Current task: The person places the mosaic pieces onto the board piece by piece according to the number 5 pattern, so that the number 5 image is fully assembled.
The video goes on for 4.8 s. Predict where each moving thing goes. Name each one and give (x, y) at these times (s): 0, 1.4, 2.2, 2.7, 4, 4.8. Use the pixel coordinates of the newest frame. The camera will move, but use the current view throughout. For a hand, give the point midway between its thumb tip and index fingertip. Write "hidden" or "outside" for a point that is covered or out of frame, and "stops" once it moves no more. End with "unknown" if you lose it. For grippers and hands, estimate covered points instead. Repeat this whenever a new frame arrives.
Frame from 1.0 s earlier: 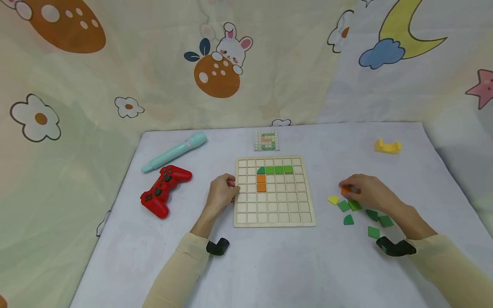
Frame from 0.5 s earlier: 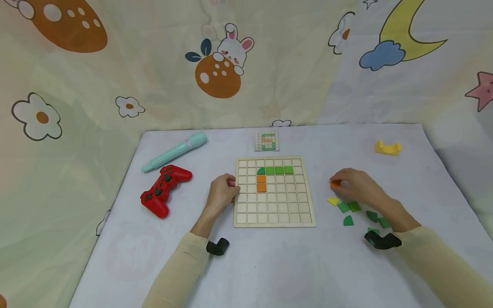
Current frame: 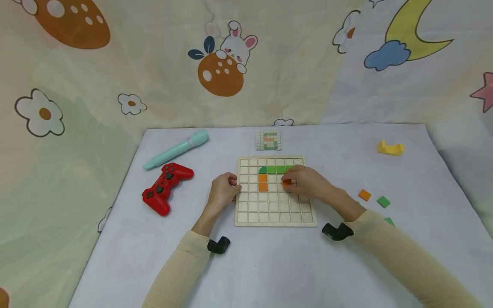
orange square tile: (287, 184) (273, 187) stops
orange square tile: (364, 195) (364, 195) (365, 194) (361, 188) (282, 186) (282, 187)
right hand: (287, 186) (305, 180) (363, 195) (359, 189) (280, 189) (305, 181)

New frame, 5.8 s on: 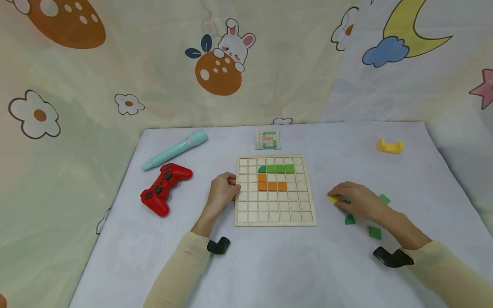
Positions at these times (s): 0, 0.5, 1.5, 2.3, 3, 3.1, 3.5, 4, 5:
yellow quarter-circle tile: (334, 198) (310, 183) (292, 184) stops
green square tile: (345, 206) (345, 206) (345, 206) (345, 206) (345, 206) (345, 206) (345, 206) (345, 205) (317, 195)
right hand: (334, 201) (312, 186) (293, 187) (291, 189) (308, 188) (318, 189) (344, 201) (348, 208) (319, 196)

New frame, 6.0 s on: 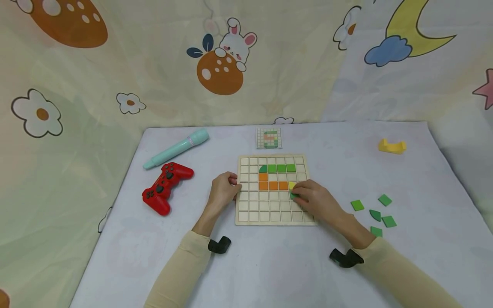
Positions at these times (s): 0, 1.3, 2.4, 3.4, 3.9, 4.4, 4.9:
green square tile: (384, 199) (384, 199) (385, 198) (305, 196) (296, 202) stops
right hand: (295, 198) (331, 188) (387, 201) (307, 199) (297, 205) (297, 209) (298, 209)

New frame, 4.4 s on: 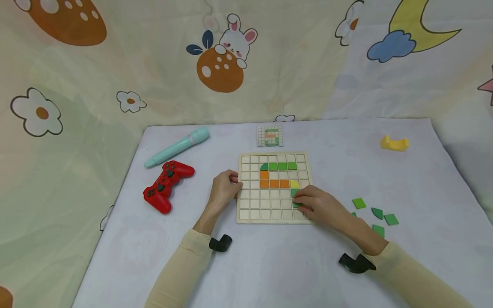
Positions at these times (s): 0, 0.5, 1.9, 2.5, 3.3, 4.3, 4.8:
dark green quarter-circle tile: (377, 212) (377, 212) (376, 209) (363, 192) (300, 213) stops
right hand: (299, 207) (299, 207) (380, 212) (366, 195) (302, 215) (300, 219) (300, 220)

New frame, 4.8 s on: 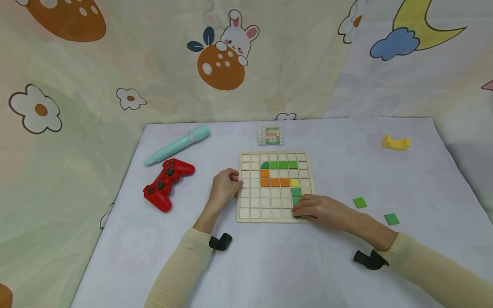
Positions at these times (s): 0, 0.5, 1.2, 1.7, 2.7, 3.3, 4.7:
green square tile: (379, 230) (379, 230) (379, 230) (379, 230) (379, 229) (333, 205) (287, 214)
right hand: (300, 219) (301, 218) (301, 216) (343, 195) (382, 234) (336, 210) (288, 219)

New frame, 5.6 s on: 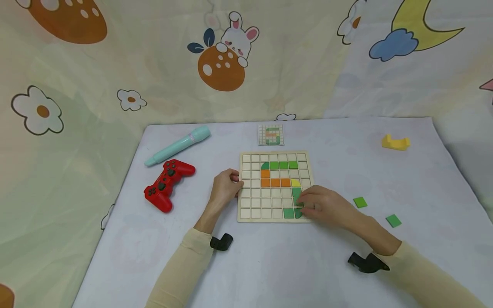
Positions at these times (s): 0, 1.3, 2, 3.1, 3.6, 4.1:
green square tile: (394, 221) (396, 217) (340, 193) (276, 212) stops
right hand: (303, 210) (396, 220) (339, 196) (275, 215) stops

